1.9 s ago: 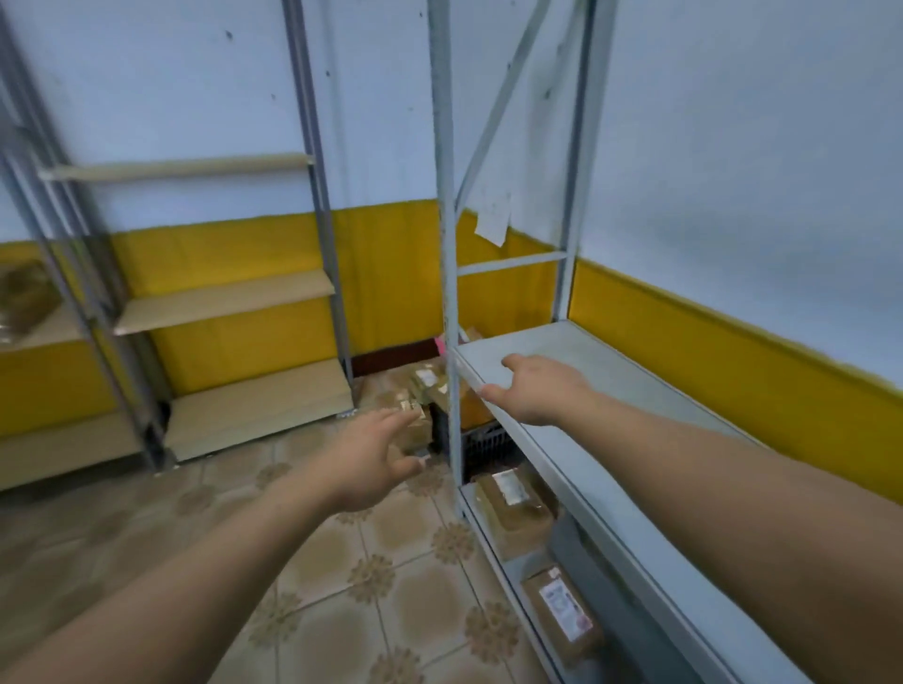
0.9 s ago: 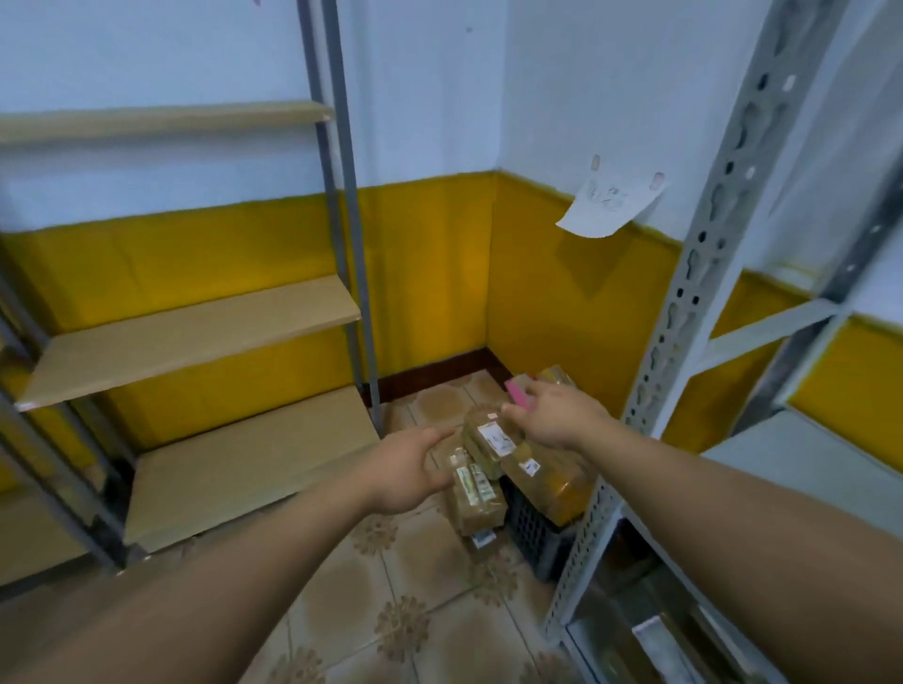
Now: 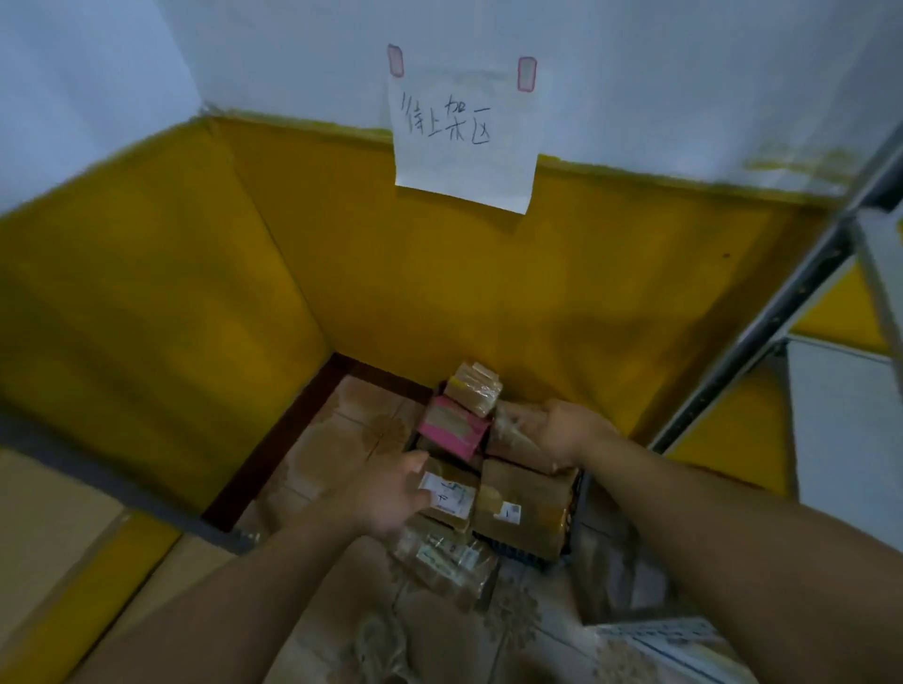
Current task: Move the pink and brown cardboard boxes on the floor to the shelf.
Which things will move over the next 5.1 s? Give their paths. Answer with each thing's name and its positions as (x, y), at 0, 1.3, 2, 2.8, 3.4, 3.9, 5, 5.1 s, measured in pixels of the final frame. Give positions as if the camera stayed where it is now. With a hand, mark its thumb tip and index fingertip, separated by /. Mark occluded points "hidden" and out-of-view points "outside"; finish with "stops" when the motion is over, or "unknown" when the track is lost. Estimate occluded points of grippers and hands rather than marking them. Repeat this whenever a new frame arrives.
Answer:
pink cardboard box: (453, 426) (458, 434) (396, 345) (351, 276) (262, 400) hidden hidden hidden
small brown box marked 1-5: (474, 388) (472, 382) (474, 323) (479, 284) (501, 573) hidden hidden hidden
left hand: (442, 498)/(431, 468) (447, 404)/(436, 412) (372, 348)/(374, 334) (300, 329)/(287, 283) (164, 474)/(144, 351) unknown
right hand: (522, 419)/(540, 417) (477, 384)/(492, 376) (480, 344)/(493, 332) (475, 325)/(538, 294) outside/(722, 581) unknown

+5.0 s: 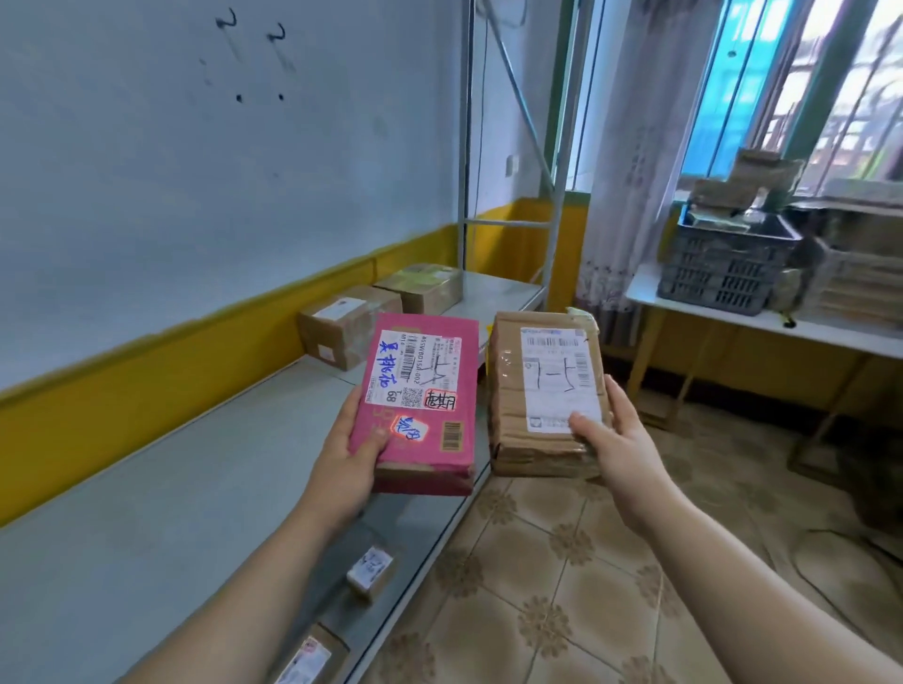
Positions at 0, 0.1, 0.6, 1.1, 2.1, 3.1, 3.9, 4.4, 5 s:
pink cardboard box: (419, 401) (431, 384) (512, 309) (498, 274) (481, 304) (478, 298) (482, 293) (482, 293) (479, 301)
small brown box marked 1-5: (547, 392) (552, 386) (579, 319) (547, 290) (494, 306) (487, 298) (464, 280) stops
left hand: (385, 417)/(369, 379) (401, 396)/(387, 362) (491, 317)/(479, 296) (484, 279)/(475, 268) (468, 319)/(448, 317) (475, 300)/(454, 293) (479, 296)/(453, 295) (479, 297)/(453, 295) (484, 308)/(453, 299)
right hand: (569, 411)/(601, 369) (570, 396)/(601, 362) (605, 311)/(623, 289) (565, 276)/(576, 263) (518, 282)/(515, 276) (501, 278)/(485, 273) (464, 268)/(459, 265) (457, 265)/(452, 262) (484, 297)/(472, 290)

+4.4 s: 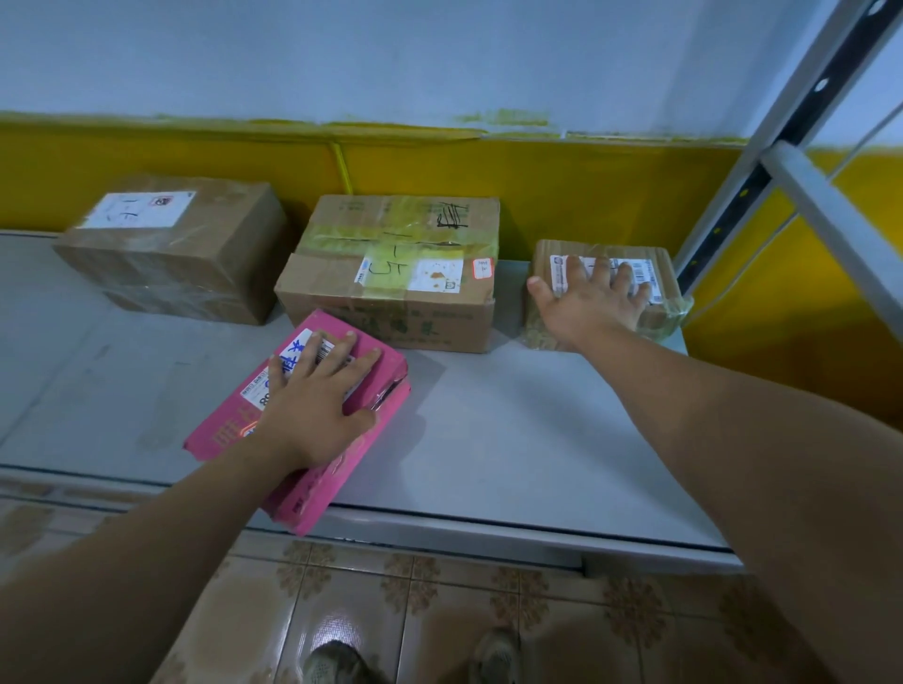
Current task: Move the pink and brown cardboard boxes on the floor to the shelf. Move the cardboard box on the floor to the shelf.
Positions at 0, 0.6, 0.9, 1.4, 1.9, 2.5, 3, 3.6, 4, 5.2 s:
pink cardboard box: (301, 416) (278, 424) (163, 415) (59, 394) (31, 376) (44, 375) (21, 381) outside hidden hidden
left hand: (375, 404)/(374, 340) (344, 438)/(337, 351) (205, 442)/(239, 364) (103, 428)/(148, 369) (63, 420)/(105, 341) (87, 421)/(107, 341) (52, 412)/(69, 337) outside outside outside
right hand: (533, 276)/(578, 255) (459, 405)/(497, 360) (359, 453)/(403, 403) (244, 451)/(290, 398) (199, 435)/(248, 385) (202, 436)/(250, 386) (204, 438)/(251, 389) outside outside outside

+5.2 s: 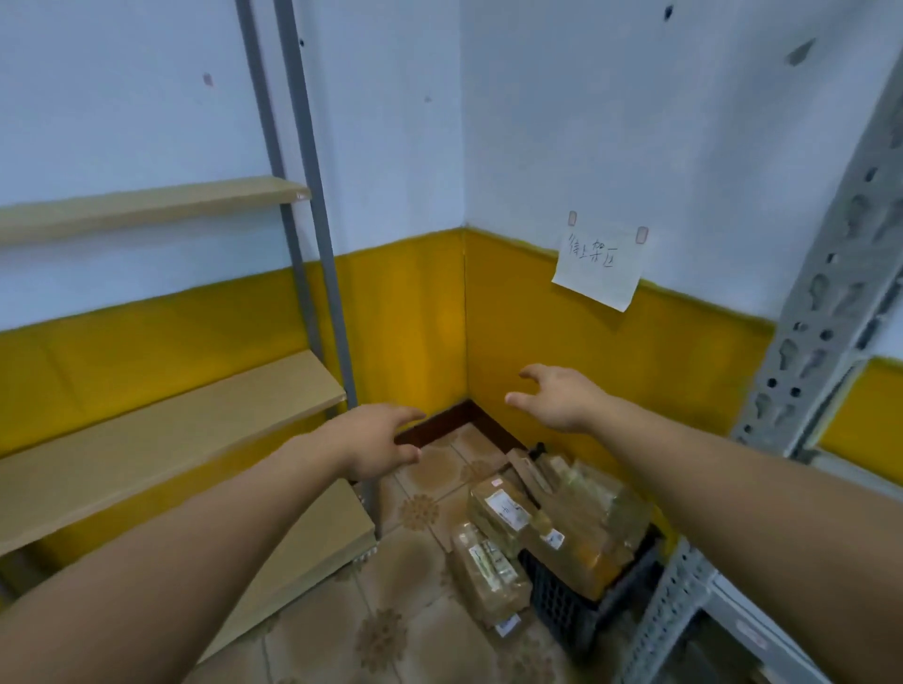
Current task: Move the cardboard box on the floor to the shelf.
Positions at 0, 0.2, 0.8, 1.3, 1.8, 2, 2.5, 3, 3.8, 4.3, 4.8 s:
large brown box with red stripe and clear tape: (600, 501) (600, 501) (600, 501) (600, 501) (596, 498) (597, 504) (596, 482) (584, 422) (502, 259) (565, 399) hidden
left hand: (426, 447)/(425, 402) (458, 413)/(461, 382) (495, 410)/(502, 403) (528, 424)/(536, 422) (590, 459)/(582, 459) (595, 463)/(588, 465) (582, 457)/(582, 449) (559, 404)/(566, 390) (474, 275)/(475, 235) (491, 382)/(529, 308) outside
right hand: (501, 391)/(519, 364) (522, 381)/(543, 364) (578, 421)/(600, 429) (597, 435)/(611, 450) (624, 475)/(642, 487) (626, 482)/(627, 493) (616, 467)/(626, 468) (587, 422)/(628, 418) (520, 259)/(566, 227) (587, 410)/(744, 387) unknown

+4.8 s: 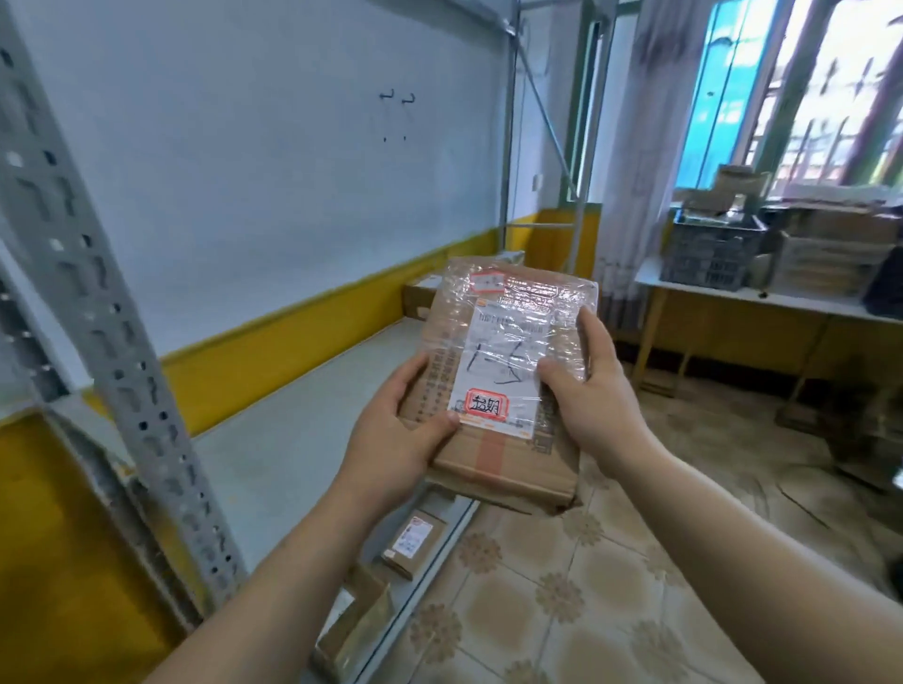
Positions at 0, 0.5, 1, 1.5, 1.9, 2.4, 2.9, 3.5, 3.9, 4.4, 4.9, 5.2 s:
large brown box with red stripe and clear tape: (501, 381) (679, 319) (621, 273) (630, 251) (640, 240) (591, 242) (549, 264) (542, 271) (535, 271) (526, 271) stops
left hand: (455, 406)/(432, 343) (654, 326)/(635, 283) (607, 274)/(591, 248) (619, 245)/(611, 227) (633, 235)/(624, 221) (586, 237)/(575, 227) (545, 264)/(535, 256) (541, 273)/(520, 272) (533, 272)/(513, 270) (522, 272)/(502, 269) (505, 294)/(483, 295) (506, 297)/(483, 295)
right hand: (540, 351)/(584, 300) (719, 294)/(753, 264) (645, 256)/(665, 231) (647, 236)/(665, 220) (654, 227)/(667, 213) (601, 231)/(607, 221) (551, 256)/(550, 249) (539, 259)/(527, 255) (534, 263)/(524, 258) (524, 264)/(513, 259) (523, 269)/(507, 266) (524, 269)/(509, 265)

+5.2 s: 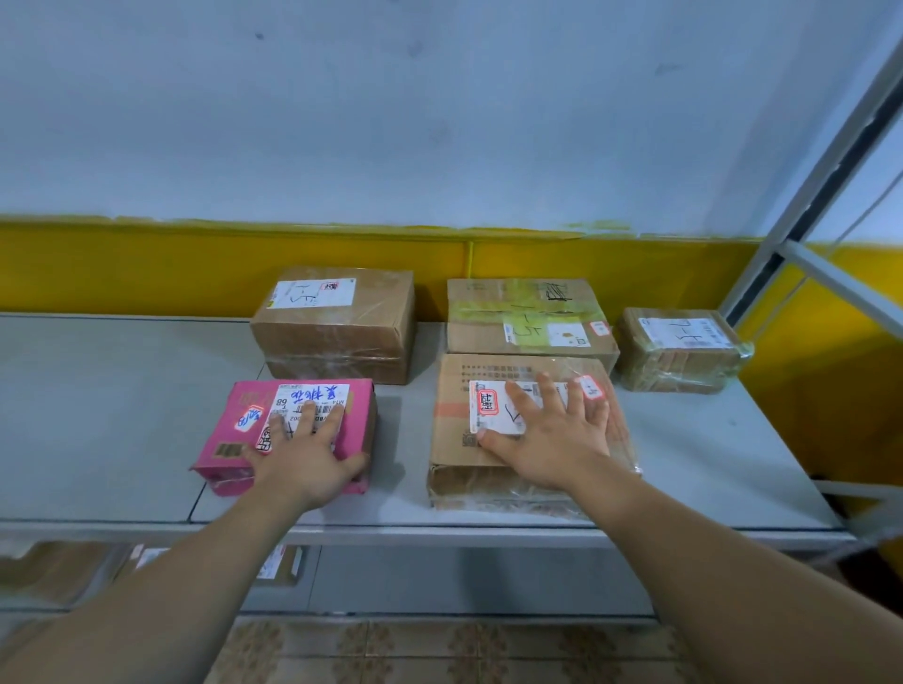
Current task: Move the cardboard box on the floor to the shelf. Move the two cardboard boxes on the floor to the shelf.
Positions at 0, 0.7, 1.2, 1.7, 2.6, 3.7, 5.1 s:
left hand: (368, 449)/(337, 399) (379, 451)/(350, 404) (363, 460)/(329, 420) (25, 559)/outside outside outside outside
right hand: (477, 428)/(510, 376) (482, 433)/(509, 379) (476, 415)/(505, 373) (111, 429)/(168, 358) outside outside outside

